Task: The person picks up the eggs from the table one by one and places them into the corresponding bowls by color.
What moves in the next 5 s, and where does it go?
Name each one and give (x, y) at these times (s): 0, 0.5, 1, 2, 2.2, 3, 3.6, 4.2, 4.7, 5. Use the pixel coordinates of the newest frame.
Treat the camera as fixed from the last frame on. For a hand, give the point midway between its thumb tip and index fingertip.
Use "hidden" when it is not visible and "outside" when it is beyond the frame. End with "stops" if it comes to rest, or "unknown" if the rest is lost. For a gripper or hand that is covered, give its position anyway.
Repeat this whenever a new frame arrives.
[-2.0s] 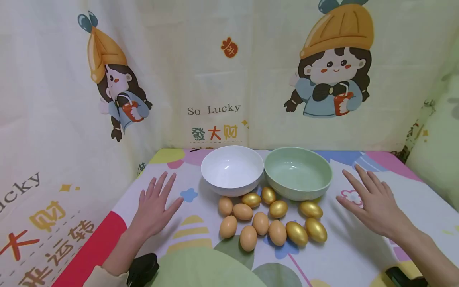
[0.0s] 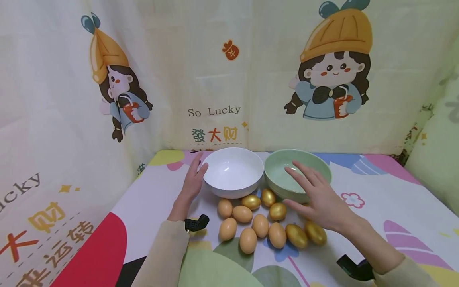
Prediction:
brown egg: (277, 234) (277, 234) (277, 234) (277, 234) (277, 234) (275, 238) (274, 236) (272, 226) (264, 198) (252, 181)
right hand: (286, 186) (279, 187) (267, 196) (265, 231) (267, 238) (272, 248) (271, 245) (268, 234) (260, 203) (248, 185)

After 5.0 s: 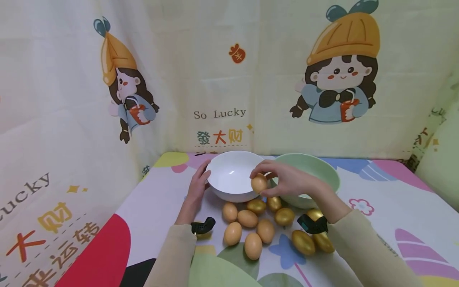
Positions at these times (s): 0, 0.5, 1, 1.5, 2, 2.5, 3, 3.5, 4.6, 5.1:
brown egg: (260, 183) (244, 175) (241, 177) (240, 181) (239, 181) (238, 181) (241, 179) stops
right hand: (256, 188) (241, 178) (238, 180) (239, 185) (240, 185) (236, 180) (239, 169) (251, 169) (260, 190) (264, 212)

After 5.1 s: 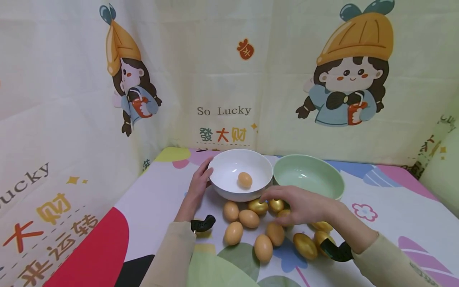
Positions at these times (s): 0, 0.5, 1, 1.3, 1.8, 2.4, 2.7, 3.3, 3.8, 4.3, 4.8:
brown egg: (275, 234) (275, 234) (276, 234) (277, 234) (274, 214) (260, 185) (250, 176) (238, 176) (237, 178) stops
right hand: (266, 215) (269, 233) (273, 243) (274, 243) (271, 223) (257, 191) (246, 181) (235, 179) (233, 183) stops

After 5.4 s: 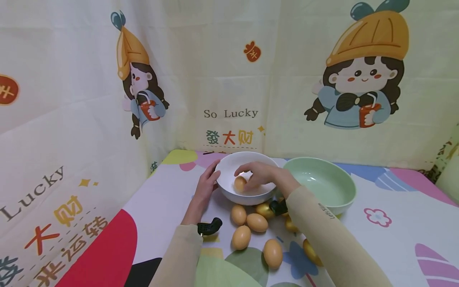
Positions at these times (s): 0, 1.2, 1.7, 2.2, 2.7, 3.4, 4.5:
right hand: (239, 185) (246, 175) (250, 182) (255, 195) (258, 210) (263, 236) (267, 263)

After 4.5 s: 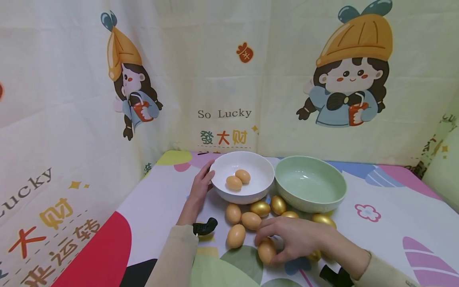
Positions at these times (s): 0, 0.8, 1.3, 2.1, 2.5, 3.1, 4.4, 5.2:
brown egg: (267, 251) (268, 244) (266, 215) (253, 181) (250, 180) (244, 183) (248, 184) (248, 184)
right hand: (263, 259) (265, 251) (263, 220) (249, 184) (247, 182) (243, 186) (242, 182) (240, 188)

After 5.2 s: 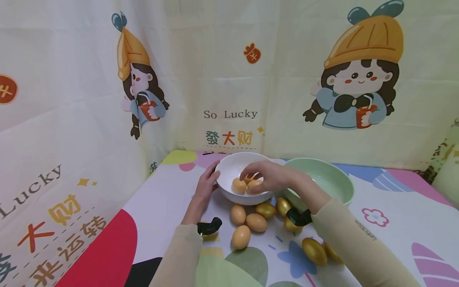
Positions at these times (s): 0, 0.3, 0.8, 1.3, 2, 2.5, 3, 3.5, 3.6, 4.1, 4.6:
brown egg: (256, 222) (256, 222) (256, 222) (256, 222) (256, 222) (256, 222) (255, 225) (256, 225) (257, 223) (259, 213) (261, 194)
right hand: (246, 189) (246, 193) (248, 201) (253, 207) (254, 221) (253, 226) (253, 232) (253, 232) (253, 230) (257, 219) (257, 200)

